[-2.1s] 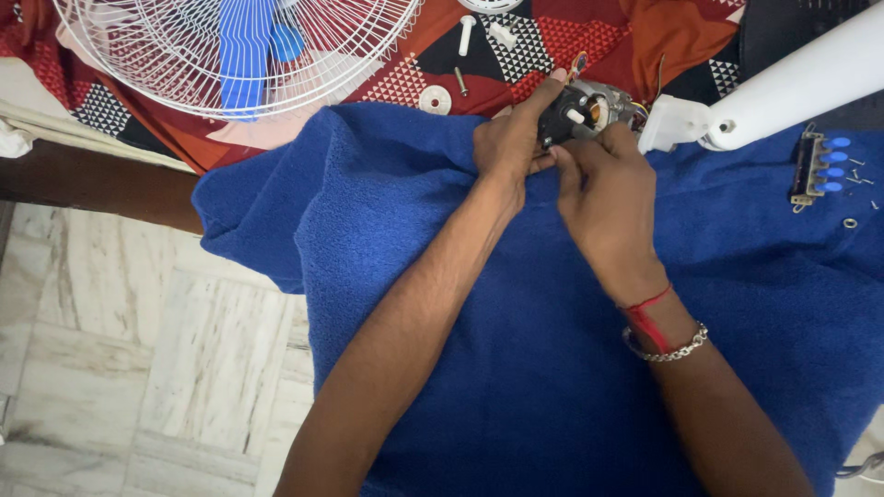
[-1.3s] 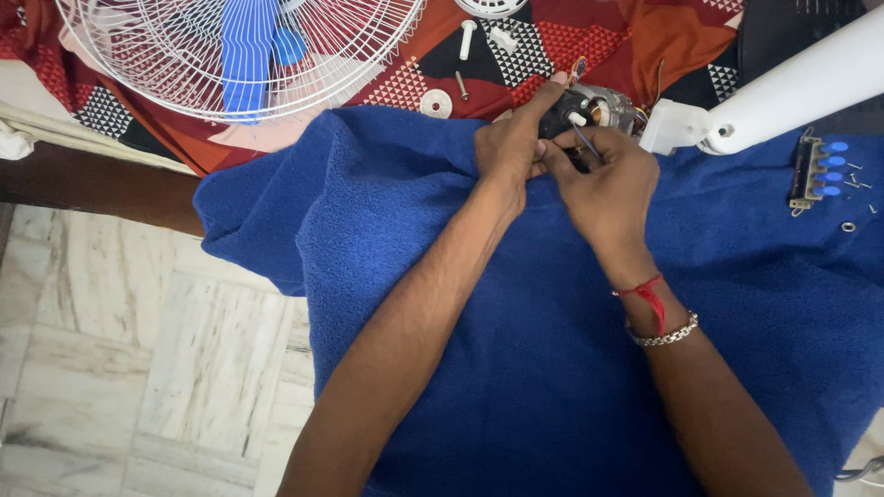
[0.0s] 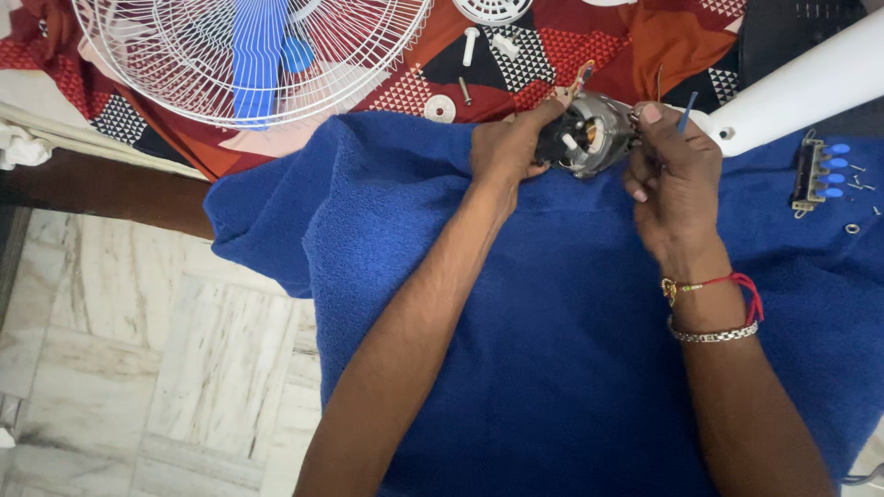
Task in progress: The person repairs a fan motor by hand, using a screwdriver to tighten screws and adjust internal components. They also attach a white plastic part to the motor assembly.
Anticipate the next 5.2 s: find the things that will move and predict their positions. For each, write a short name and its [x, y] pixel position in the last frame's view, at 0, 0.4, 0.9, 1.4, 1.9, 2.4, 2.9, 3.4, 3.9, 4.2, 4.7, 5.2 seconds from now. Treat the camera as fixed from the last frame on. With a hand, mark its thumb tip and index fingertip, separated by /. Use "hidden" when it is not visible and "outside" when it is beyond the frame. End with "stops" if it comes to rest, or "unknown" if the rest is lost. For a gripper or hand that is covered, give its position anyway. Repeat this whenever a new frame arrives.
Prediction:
metal fan motor with black gearbox: [588, 135] [593, 129] [626, 108] [601, 129] [591, 143] [573, 139] [576, 151] [565, 144] [580, 136] [590, 148] [577, 145] [578, 146]
small blue screwdriver: [687, 113] [674, 121] [668, 110] [661, 97] [647, 129] [643, 119] [638, 108] [586, 108] [635, 105] [608, 117] [608, 137] [600, 134]
left hand: [560, 97]/[555, 127] [580, 98]/[546, 142] [606, 122]/[588, 99] [550, 126]/[573, 98] [534, 141]/[550, 127] [546, 147]/[542, 108] [589, 114]/[597, 95] [537, 107]/[533, 118] [522, 93]/[533, 120] [531, 108]/[546, 133] [523, 107]/[542, 122] [525, 107]/[544, 122]
right hand: [651, 105]/[646, 132] [650, 117]/[647, 126] [693, 114]/[685, 124] [667, 131]/[655, 133] [624, 167]/[625, 168] [602, 132]/[602, 133] [607, 98]/[588, 117] [598, 125]/[601, 90] [611, 119]/[621, 79] [627, 90]/[614, 96] [615, 127]/[606, 121] [612, 119]/[604, 114]

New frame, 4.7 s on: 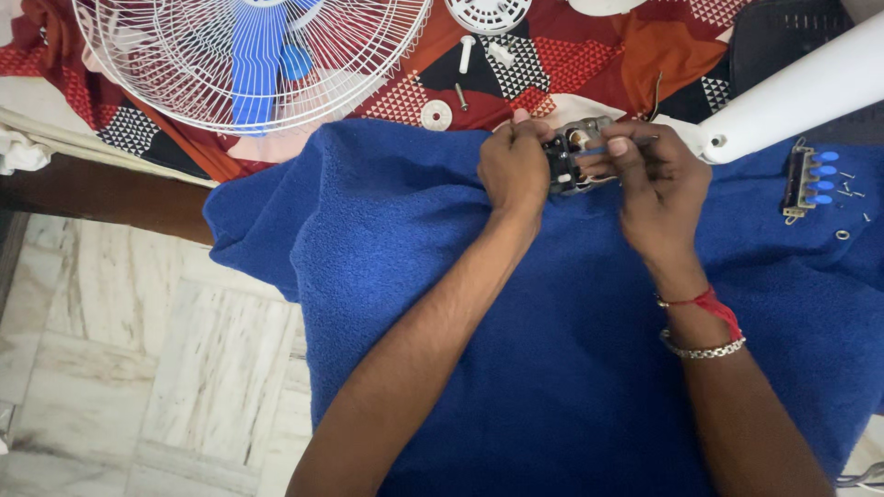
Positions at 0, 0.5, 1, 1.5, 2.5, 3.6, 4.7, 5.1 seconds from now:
small blue screwdriver: [612, 148] [604, 145] [594, 152] [615, 150] [636, 147] [596, 149] [593, 140] [586, 148]
right hand: [620, 138]/[610, 131] [616, 130]/[608, 124] [613, 135]/[655, 101] [620, 129]/[633, 126] [622, 132]/[645, 109] [599, 135]/[615, 98] [601, 133]/[607, 106] [598, 136]/[602, 128]

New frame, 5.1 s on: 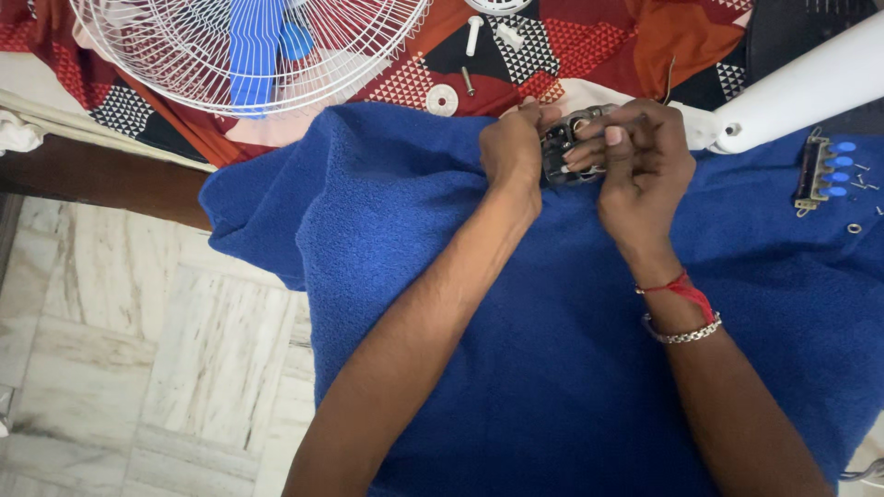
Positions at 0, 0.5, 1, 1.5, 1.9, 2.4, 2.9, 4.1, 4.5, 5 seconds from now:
small blue screwdriver: [599, 135] [608, 130] [603, 132] [610, 132] [614, 131] [615, 125] [609, 130] [622, 124] [606, 127] [604, 130]
left hand: [533, 101]/[553, 108] [551, 106]/[557, 106] [543, 101]/[563, 110] [546, 103]/[564, 108] [551, 104]/[566, 107] [556, 107]/[565, 113] [541, 100]/[562, 111] [553, 105]/[563, 112] [549, 105]/[566, 112] [542, 103]/[558, 108]
right hand: [612, 123]/[617, 114] [623, 114]/[601, 114] [612, 116]/[608, 105] [619, 119]/[627, 94] [625, 120]/[633, 97] [634, 110]/[639, 71] [622, 115]/[610, 112] [629, 115]/[628, 93] [614, 110]/[615, 89] [608, 117]/[608, 92]

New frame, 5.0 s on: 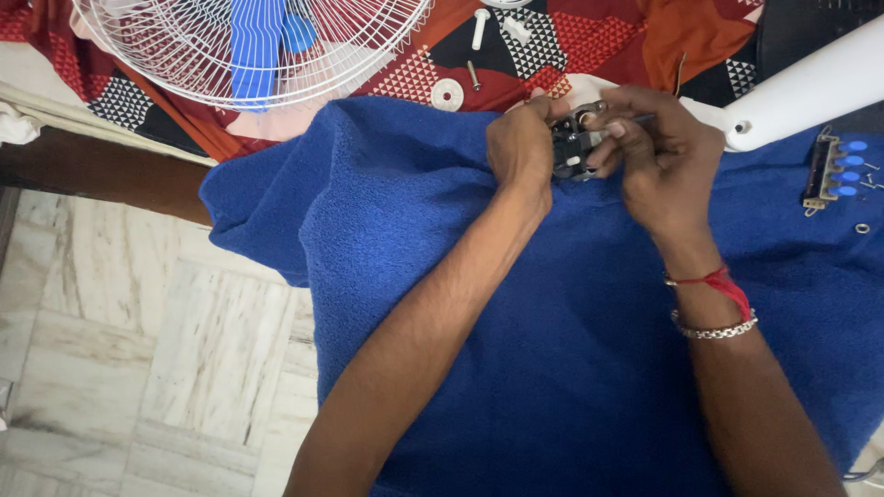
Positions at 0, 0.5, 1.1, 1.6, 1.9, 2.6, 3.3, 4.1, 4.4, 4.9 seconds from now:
right hand: [613, 114]/[612, 88] [619, 120]/[608, 101] [632, 101]/[624, 101] [633, 103]/[619, 85] [623, 93]/[608, 89] [620, 105]/[617, 84] [613, 107]/[621, 69] [608, 108]/[604, 78] [617, 105]/[640, 73] [611, 114]/[606, 85]

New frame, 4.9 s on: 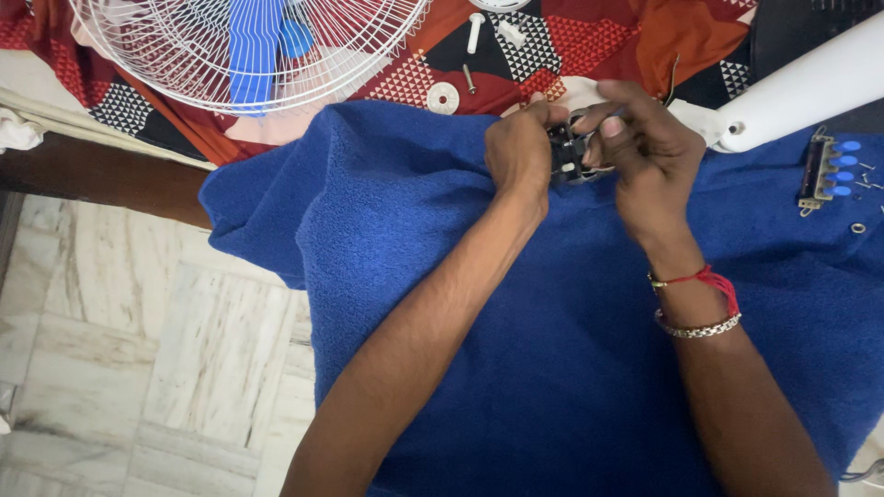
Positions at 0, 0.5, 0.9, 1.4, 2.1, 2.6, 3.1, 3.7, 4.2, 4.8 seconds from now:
small blue screwdriver: [598, 130] [613, 114] [626, 102] [642, 85] hidden hidden hidden [627, 167] [657, 95] [637, 104]
left hand: [553, 106]/[563, 112] [549, 107]/[564, 113] [554, 108]/[566, 110] [554, 109]/[564, 112] [548, 106]/[564, 110] [542, 97]/[564, 109] [549, 97]/[565, 106] [584, 104]/[591, 116] [601, 119]/[593, 146] [581, 114]/[577, 132]
right hand: [607, 117]/[602, 89] [626, 125]/[628, 103] [570, 150]/[575, 134] [600, 143]/[590, 127] [844, 170]/[850, 169] [742, 226]/[749, 208] [787, 182]/[781, 150] [582, 158]/[604, 114] [604, 137]/[614, 124] [593, 146]/[605, 138]

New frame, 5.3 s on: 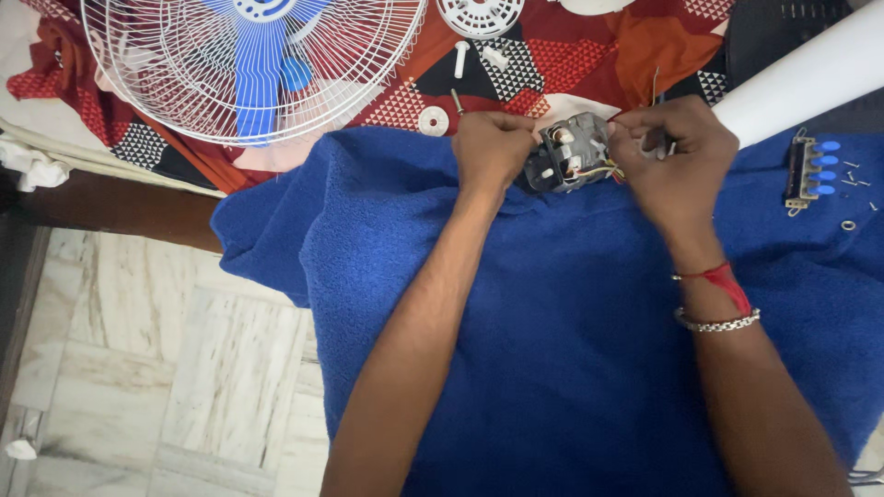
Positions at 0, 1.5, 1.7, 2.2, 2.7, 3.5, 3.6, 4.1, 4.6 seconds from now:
small blue screwdriver: [659, 102] hidden hidden [614, 180] [616, 176] [610, 173] stops
white plastic disc: [434, 121] hidden hidden [472, 121] [544, 125] [544, 150] stops
left hand: [529, 133]/[529, 122] [462, 110]/[459, 78] [446, 137]/[433, 89] [476, 106]/[458, 105] [550, 141]/[547, 112] [543, 179]/[543, 143] [543, 175]/[546, 136] [541, 172]/[553, 136] [543, 173]/[564, 140]
right hand: [616, 129]/[625, 129] [566, 161]/[567, 144] [564, 164]/[567, 148] [570, 168]/[572, 154] [572, 168]/[573, 152] [572, 167]/[573, 154] [574, 163]/[574, 149] [581, 153]/[587, 144] [577, 154]/[582, 146]

